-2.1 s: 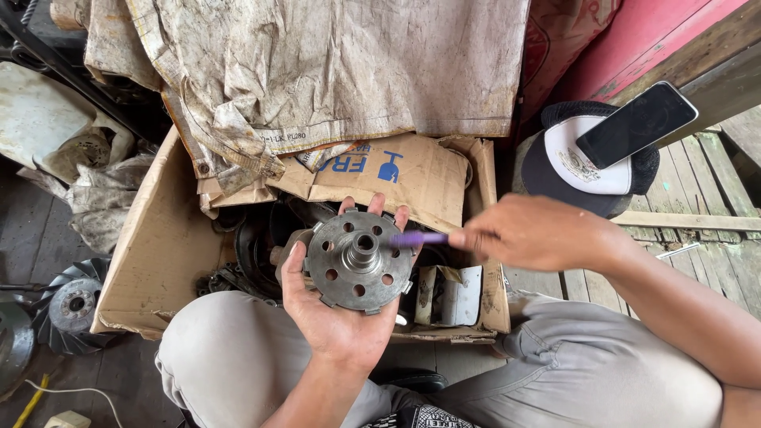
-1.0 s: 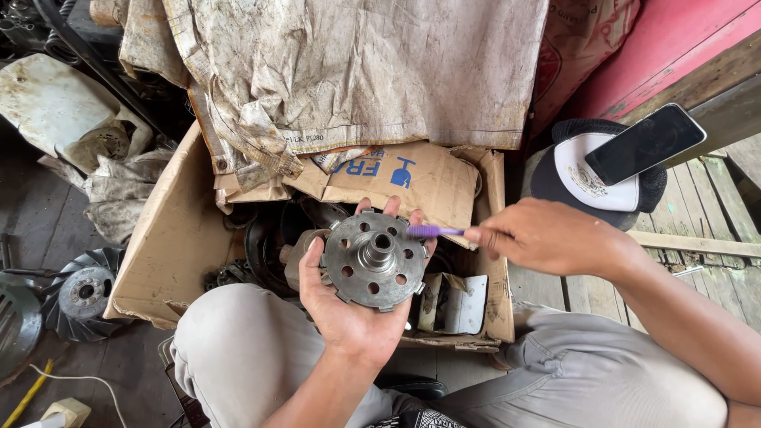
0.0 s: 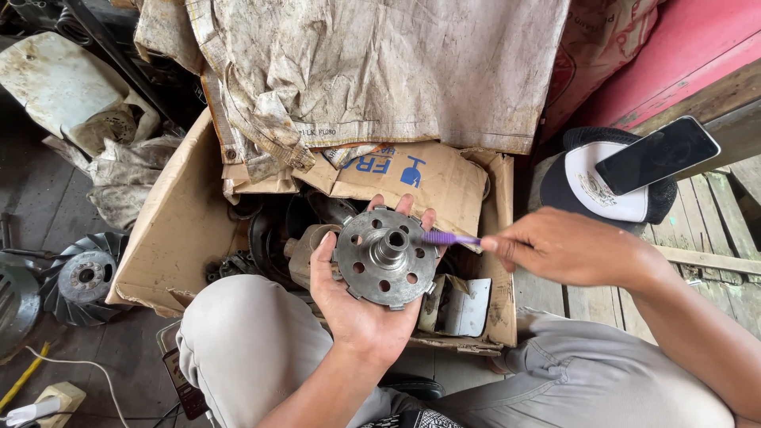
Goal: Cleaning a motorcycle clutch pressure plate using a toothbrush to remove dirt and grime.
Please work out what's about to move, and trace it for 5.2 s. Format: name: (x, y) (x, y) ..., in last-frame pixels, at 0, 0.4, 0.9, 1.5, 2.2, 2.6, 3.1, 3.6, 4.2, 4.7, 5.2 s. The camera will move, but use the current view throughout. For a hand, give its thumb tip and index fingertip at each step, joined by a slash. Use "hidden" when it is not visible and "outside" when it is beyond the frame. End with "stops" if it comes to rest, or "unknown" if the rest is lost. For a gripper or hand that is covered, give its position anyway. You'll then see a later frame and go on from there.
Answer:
round metal clutch pressure plate: (385, 257) (387, 257) (389, 256) (381, 255) (379, 262) (362, 260) (345, 265) (338, 269) (311, 281) (287, 294) (286, 273)
purple toothbrush: (474, 241) (475, 240) (474, 248) (466, 242) (460, 236) (441, 248) (423, 240) (423, 229) (407, 253) (367, 263) (359, 249)
left hand: (332, 237)/(375, 199) (331, 237)/(375, 199) (332, 237)/(376, 201) (328, 237)/(371, 198) (322, 242)/(366, 205) (300, 250)/(342, 202) (269, 255)/(318, 206) (262, 263)/(310, 211) (226, 291)/(278, 227) (205, 312)/(250, 242) (205, 292)/(250, 229)
right hand: (489, 243)/(517, 269) (490, 244)/(522, 266) (490, 248)/(519, 274) (479, 243)/(516, 263) (473, 241)/(509, 264) (452, 251)/(489, 277) (430, 233)/(469, 269) (429, 225)/(467, 256) (425, 246)/(425, 259) (380, 254)/(407, 262) (368, 240)/(408, 254)

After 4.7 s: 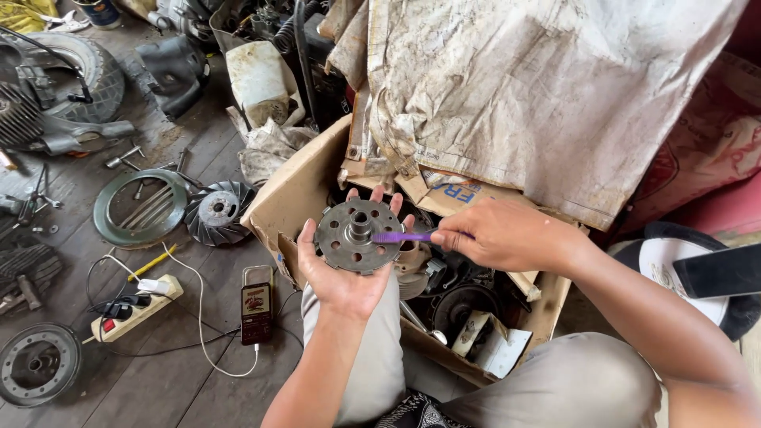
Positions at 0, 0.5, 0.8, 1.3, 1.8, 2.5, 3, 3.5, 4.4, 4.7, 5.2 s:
round metal clutch pressure plate: (358, 235) (360, 226) (361, 226) (358, 224) stops
purple toothbrush: (422, 237) (419, 229) (427, 221) (421, 232) (425, 232) (417, 237) (427, 226) (424, 227) (426, 225) (424, 226) (430, 227)
left hand: (306, 218)/(349, 191) (308, 211)/(350, 187) (309, 210)/(350, 186) (306, 207)/(348, 184) (306, 206)/(348, 183) (307, 205)/(349, 183) stops
right hand: (436, 230)/(452, 252) (429, 223)/(454, 249) (436, 211)/(466, 245) (436, 230)/(446, 257) (439, 231)/(450, 257) (431, 236)/(442, 262) (439, 222)/(449, 252) (437, 226)/(445, 254) (439, 218)/(449, 250) (437, 220)/(447, 252) (443, 224)/(452, 252)

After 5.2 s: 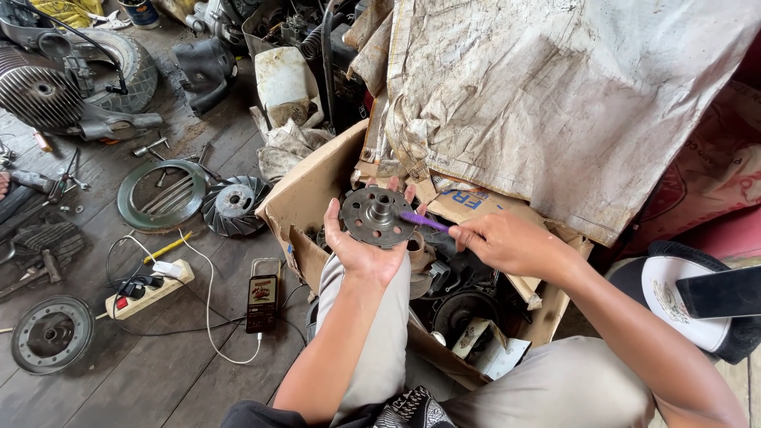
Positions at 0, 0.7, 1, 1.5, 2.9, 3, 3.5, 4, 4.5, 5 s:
round metal clutch pressure plate: (376, 215) (400, 215) (396, 231) (393, 230) (398, 234) stops
purple toothbrush: (444, 227) (465, 237) (460, 241) (454, 258) (469, 247) (459, 261) (466, 259) (461, 273) (477, 256) (462, 278)
left hand: (332, 195)/(369, 177) (350, 200)/(391, 174) (351, 213)/(391, 191) (349, 210)/(390, 190) (354, 218)/(399, 191) (355, 218)/(401, 191) (357, 216)/(403, 189) stops
right hand: (456, 224)/(463, 253) (480, 244)/(486, 262) (475, 247)/(483, 264) (466, 260)/(474, 287) (488, 253)/(499, 282) (470, 267)/(495, 300) (482, 268)/(505, 296) (480, 282)/(499, 311) (496, 262)/(507, 288) (477, 279)/(496, 311)

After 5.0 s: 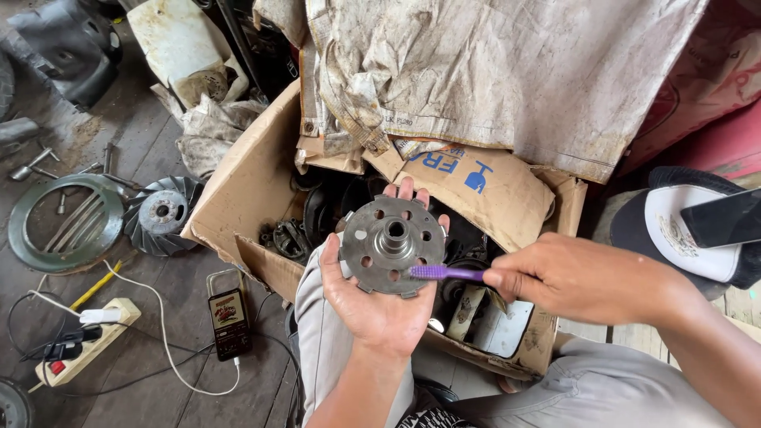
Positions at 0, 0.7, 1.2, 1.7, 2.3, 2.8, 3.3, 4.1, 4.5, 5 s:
purple toothbrush: (473, 276) (481, 228) (482, 236) (475, 247) (476, 241) (474, 254) (481, 250) (476, 225) (478, 230) (482, 234)
right hand: (493, 276)/(521, 306) (499, 230)/(536, 255) (500, 237)/(530, 265) (494, 246)/(515, 271) (492, 241)/(516, 267) (494, 255)/(515, 281) (500, 255)/(520, 280) (497, 229)/(516, 255) (495, 234)/(532, 264) (495, 237)/(537, 266)

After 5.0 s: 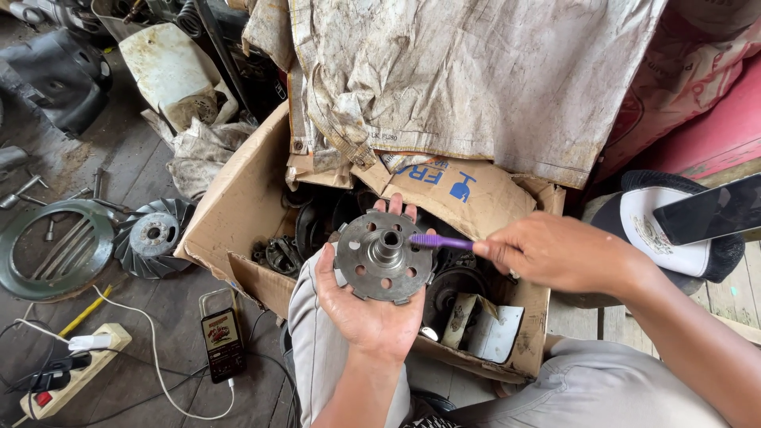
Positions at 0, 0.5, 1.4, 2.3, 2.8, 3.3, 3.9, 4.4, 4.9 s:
purple toothbrush: (468, 245) (456, 264) (472, 238) (472, 263) (478, 244) (479, 241) (481, 243) (481, 240) (473, 265)
right hand: (481, 247)/(523, 274) (472, 266)/(506, 289) (487, 238)/(525, 268) (490, 270)/(530, 290) (490, 247)/(537, 272) (493, 245)/(529, 266) (497, 248)/(540, 270) (497, 241)/(536, 264) (490, 268)/(524, 292)

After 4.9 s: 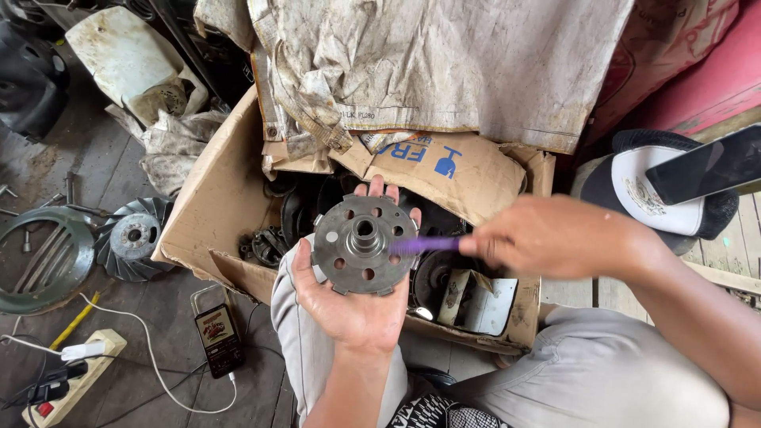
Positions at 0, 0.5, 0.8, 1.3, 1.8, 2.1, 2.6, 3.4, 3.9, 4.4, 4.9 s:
round metal clutch pressure plate: (366, 245) (375, 246) (391, 249) (397, 259) (393, 255) (393, 255) (391, 257) (433, 266) (436, 264) (440, 274) (468, 258)
purple toothbrush: (453, 244) (460, 262) (507, 196) (504, 266) (494, 263) (481, 253) (458, 247) (442, 239) (459, 223) (427, 219) (505, 191)
left hand: (301, 242)/(356, 189) (314, 239)/(371, 186) (327, 240)/(388, 180) (333, 255)/(403, 175) (332, 250)/(393, 179) (334, 251)/(390, 178) (322, 258)/(366, 196) (410, 254)/(411, 197) (361, 248)/(411, 195) (376, 238)/(454, 191) (404, 235)/(451, 215)
right hand: (470, 245)/(507, 267) (483, 266)/(511, 286) (529, 203)/(546, 218) (522, 272)/(518, 282) (515, 267)/(506, 267) (501, 257)/(504, 246) (484, 257)/(484, 249) (459, 286)/(448, 247) (461, 266)/(451, 238) (463, 258)/(439, 260) (530, 236)/(507, 191)

